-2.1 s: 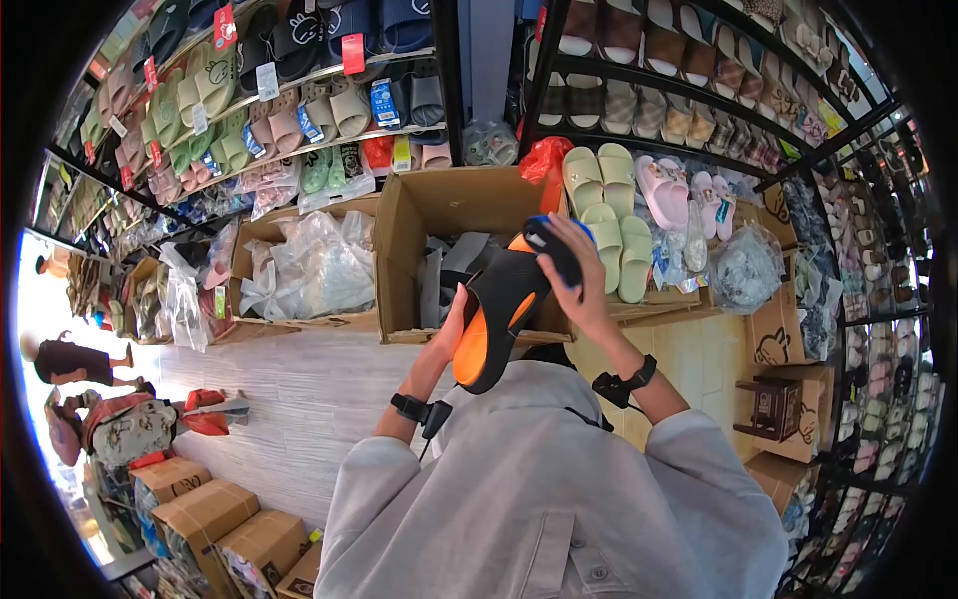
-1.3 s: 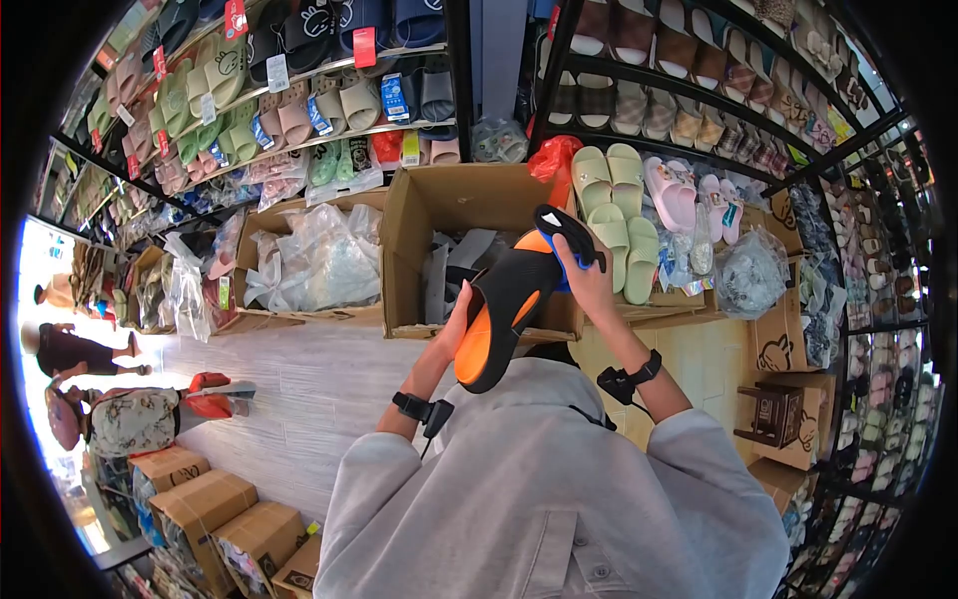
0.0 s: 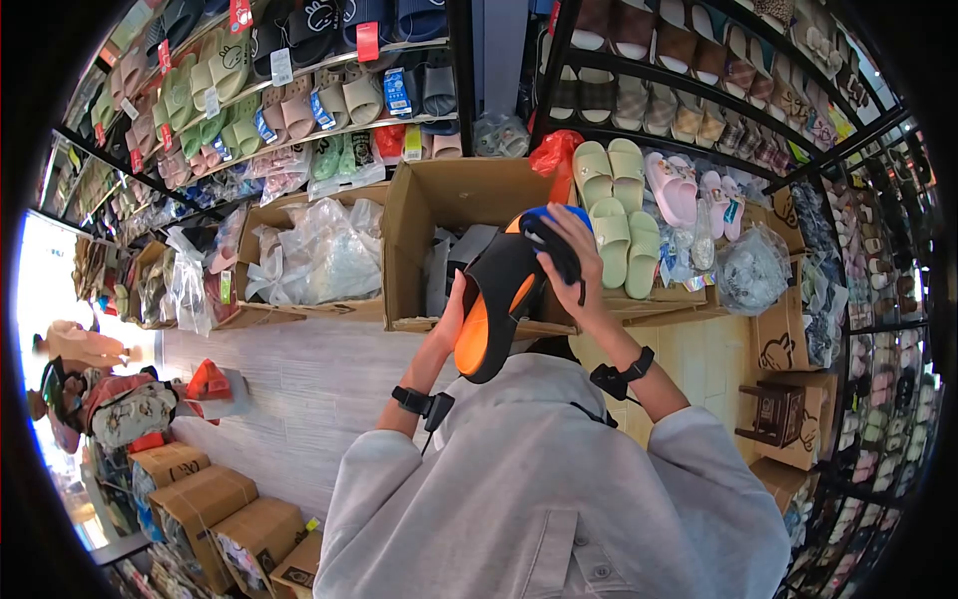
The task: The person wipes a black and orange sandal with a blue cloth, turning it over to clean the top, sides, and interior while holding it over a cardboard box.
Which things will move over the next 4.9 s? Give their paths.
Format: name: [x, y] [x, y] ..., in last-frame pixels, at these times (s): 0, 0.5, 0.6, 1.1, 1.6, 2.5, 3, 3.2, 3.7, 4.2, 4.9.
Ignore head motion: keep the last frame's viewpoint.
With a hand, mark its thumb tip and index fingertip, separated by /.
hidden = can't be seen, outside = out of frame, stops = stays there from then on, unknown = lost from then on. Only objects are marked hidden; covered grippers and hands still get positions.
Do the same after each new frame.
black and orange sandal: [498, 294] [497, 294] [494, 297] [495, 298] [490, 293] [477, 283] [485, 286] [487, 283] [489, 282] [488, 282] [500, 283]
blue cloth with black trim: [555, 241] [556, 234] [553, 239] [553, 245] [544, 253] [530, 240] [547, 233] [546, 232] [546, 233] [545, 246] [556, 235]
right hand: [533, 256]/[541, 218] [537, 243]/[544, 207] [529, 257]/[533, 220] [524, 272]/[520, 236] [514, 294]/[509, 255] [508, 276]/[502, 242] [522, 255]/[526, 219] [521, 252]/[528, 216] [518, 261]/[519, 225] [519, 276]/[519, 241] [541, 249]/[549, 212]

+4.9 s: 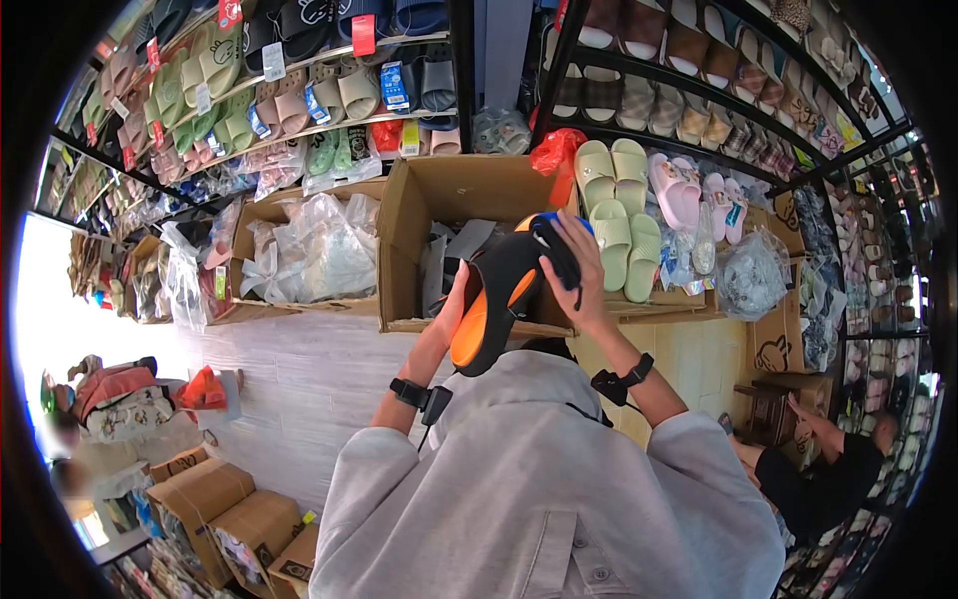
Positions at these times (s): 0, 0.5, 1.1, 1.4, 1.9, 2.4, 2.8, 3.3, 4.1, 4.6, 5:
black and orange sandal: [498, 291] [481, 272] [481, 262] [480, 280] [482, 263] [486, 284] [486, 254] [482, 283] [489, 272] [521, 281] [526, 234]
blue cloth with black trim: [558, 247] [518, 281] [499, 309] [535, 242] [489, 317] [548, 219] [497, 300] [538, 223] [504, 288] [564, 204] [565, 265]
left hand: [461, 259]/[504, 267] [448, 254]/[501, 260] [441, 249]/[504, 253] [442, 252]/[496, 257] [444, 249]/[505, 259] [441, 251]/[496, 264] [446, 244]/[507, 255] [451, 248]/[495, 256] [457, 253]/[509, 258] [474, 254]/[517, 256] [483, 234]/[538, 234]
right hand: [541, 260]/[552, 223] [500, 319]/[488, 282] [488, 351]/[463, 323] [527, 265]/[510, 234] [484, 364]/[453, 349] [536, 223]/[538, 188] [483, 355]/[458, 324] [534, 249]/[511, 221] [510, 315]/[482, 310] [550, 224]/[545, 190] [565, 324]/[542, 295]

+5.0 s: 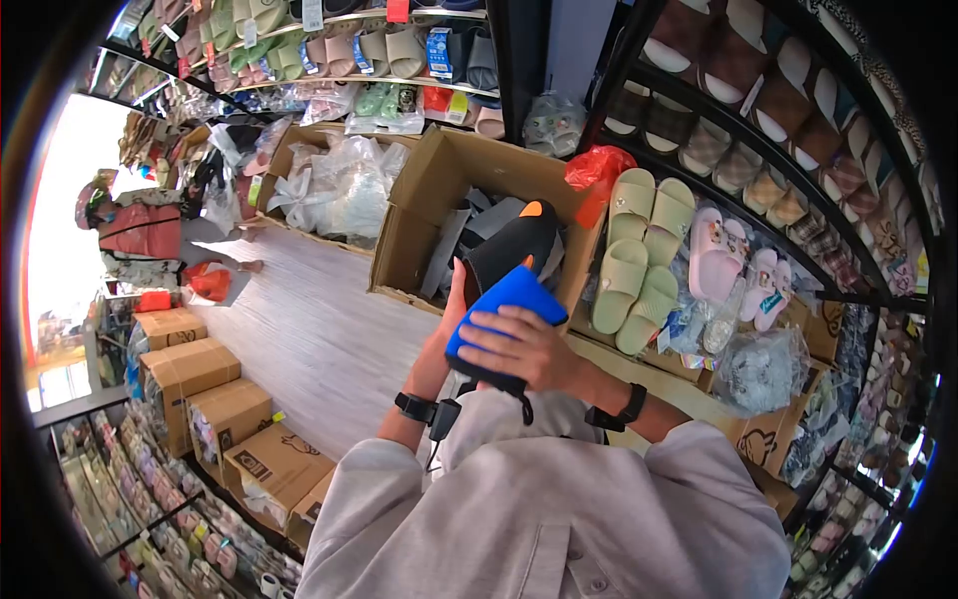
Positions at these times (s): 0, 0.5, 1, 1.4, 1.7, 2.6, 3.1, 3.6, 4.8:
black and orange sandal: [498, 267] [486, 277] [514, 292] [524, 281] [523, 303] [527, 322] [527, 297] [538, 328] [520, 330]
blue cloth with black trim: [504, 325] [535, 282] [566, 278] [551, 330] [585, 296] [605, 291] [570, 357] [619, 276] [603, 301]
left hand: [450, 255]/[515, 268] [453, 253]/[512, 259] [478, 271]/[515, 268] [485, 293]/[499, 254] [478, 292]/[515, 279] [475, 305]/[528, 294] [478, 297]/[532, 291] [483, 306]/[529, 298] [474, 298]/[531, 290]
right hand: [480, 383]/[463, 350] [529, 325]/[503, 295] [528, 317]/[533, 272] [539, 362]/[518, 349] [554, 328]/[564, 286] [570, 320]/[577, 280] [566, 380]/[537, 379] [600, 296]/[606, 255] [565, 341]/[568, 299]

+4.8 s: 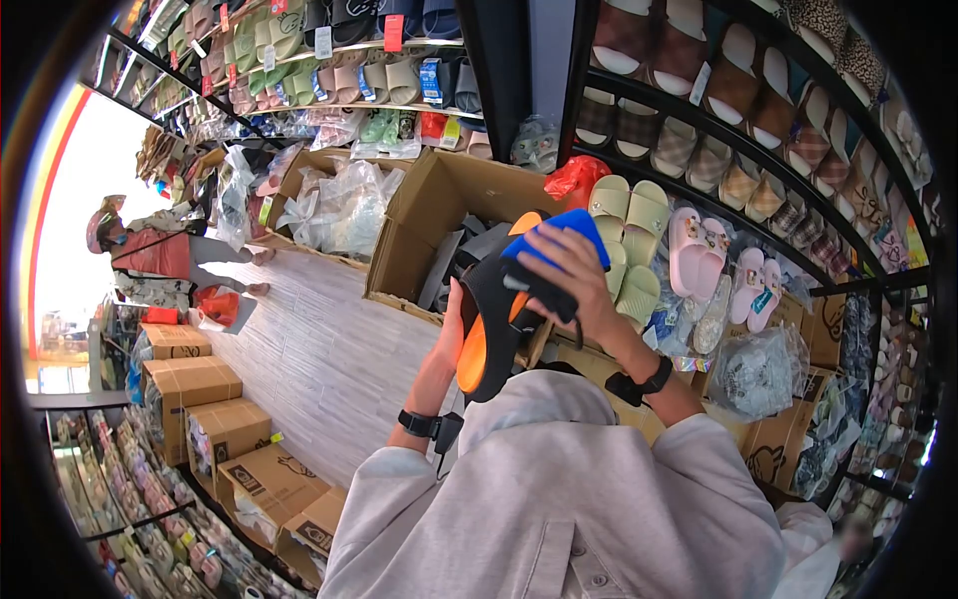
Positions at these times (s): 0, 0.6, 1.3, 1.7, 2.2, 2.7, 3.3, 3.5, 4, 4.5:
black and orange sandal: [493, 307] [487, 265] [489, 303] [498, 277] [480, 295] [506, 314] [485, 261] [485, 270] [476, 291] [504, 311]
blue cloth with black trim: [557, 258] [505, 326] [548, 251] [497, 350] [534, 277] [578, 236] [502, 311] [491, 344] [525, 287] [577, 239]
right hand: [526, 299]/[522, 254] [506, 363]/[473, 355] [520, 288]/[514, 245] [492, 391]/[460, 388] [520, 324]/[504, 293] [572, 224]/[572, 218] [482, 370]/[463, 330] [481, 401]/[453, 381] [509, 334]/[491, 301] [568, 230]/[573, 220]

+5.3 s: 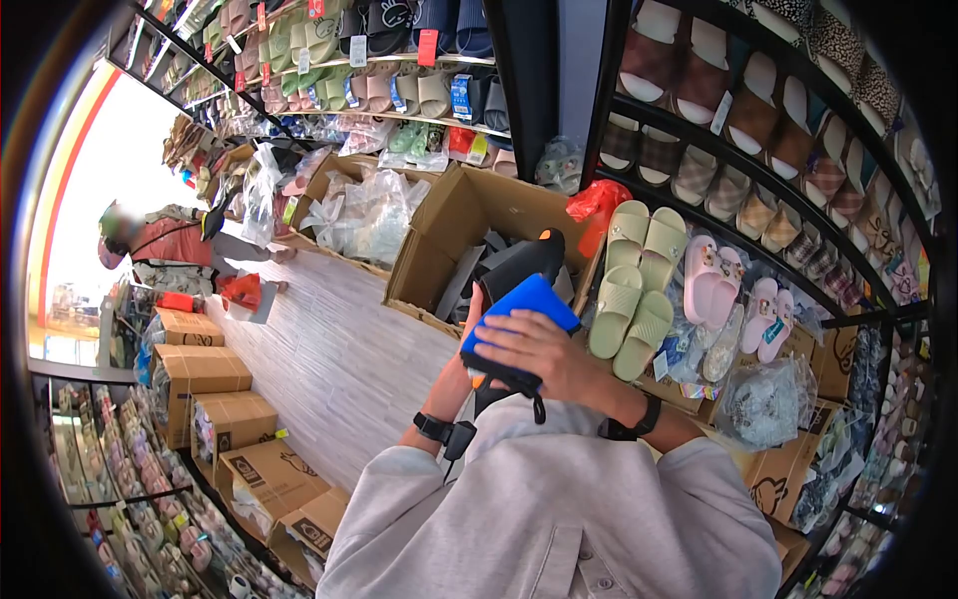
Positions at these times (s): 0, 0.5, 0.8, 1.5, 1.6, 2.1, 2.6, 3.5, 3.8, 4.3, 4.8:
black and orange sandal: [515, 274] [511, 275] [505, 320] [523, 273] [526, 279] [517, 292] [526, 338] [518, 281] [499, 273] [443, 315] [427, 316]
blue cloth with black trim: [518, 329] [525, 318] [561, 284] [523, 328] [517, 345] [552, 311] [608, 281] [474, 329] [467, 313] [482, 293] [456, 293]
left hand: [469, 283]/[527, 286] [473, 279]/[537, 285] [474, 287]/[531, 302] [483, 282]/[536, 288] [483, 287]/[532, 296] [487, 283]/[546, 303] [493, 296]/[535, 317] [473, 264]/[519, 303] [466, 263]/[514, 299] [433, 271]/[474, 301] [416, 272]/[456, 301]
right hand: [495, 385]/[478, 348] [518, 364]/[495, 339] [550, 314]/[535, 283] [504, 387]/[482, 353] [502, 402]/[475, 378] [529, 359]/[515, 321] [595, 283]/[600, 251] [444, 377]/[429, 349] [442, 360]/[430, 325] [460, 316]/[462, 283] [431, 312]/[434, 279]

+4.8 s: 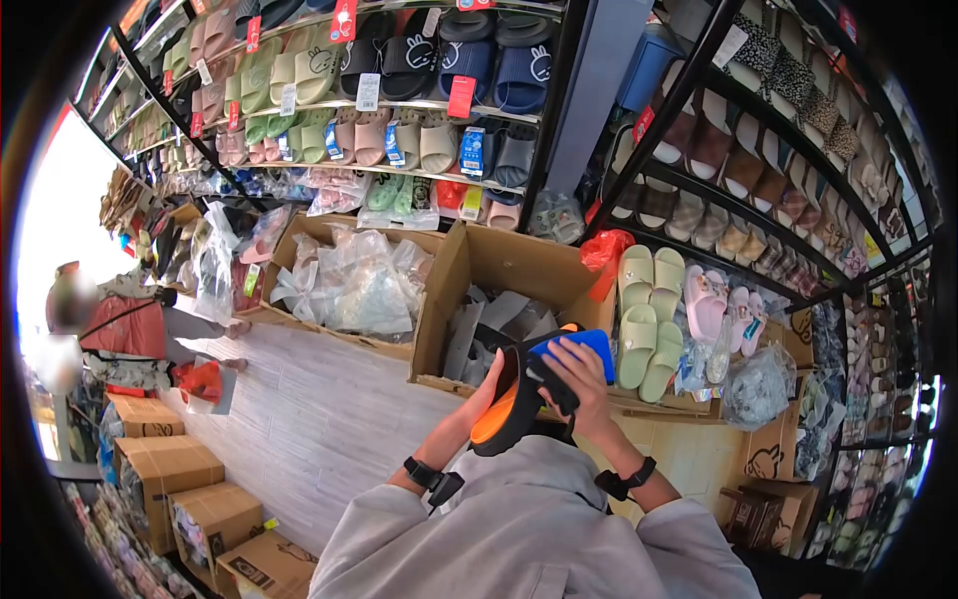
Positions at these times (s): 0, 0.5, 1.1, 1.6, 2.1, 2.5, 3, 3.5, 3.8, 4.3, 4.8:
black and orange sandal: [515, 391] [543, 367] [530, 395] [524, 351] [530, 351] [520, 380] [532, 343] [525, 377] [544, 342] [529, 380] [565, 356]
blue cloth with black trim: [570, 365] [543, 419] [605, 359] [530, 401] [538, 403] [577, 360] [546, 380] [588, 358] [554, 389] [587, 373] [576, 406]
left hand: [496, 349]/[540, 370] [516, 355]/[564, 380] [504, 352]/[543, 379] [492, 342]/[542, 363] [501, 339]/[557, 363] [499, 337]/[546, 359] [502, 335]/[550, 358] [499, 334]/[544, 352] [500, 332]/[550, 355] [509, 338]/[550, 355] [532, 335]/[581, 361]
right hand: [542, 388]/[547, 356] [526, 459]/[511, 439] [592, 360]/[605, 330] [502, 451]/[495, 415] [525, 438]/[507, 419] [551, 385]/[555, 353] [518, 417]/[514, 380] [561, 377]/[569, 345] [521, 428]/[522, 391] [560, 399]/[564, 367] [543, 446]/[544, 410]

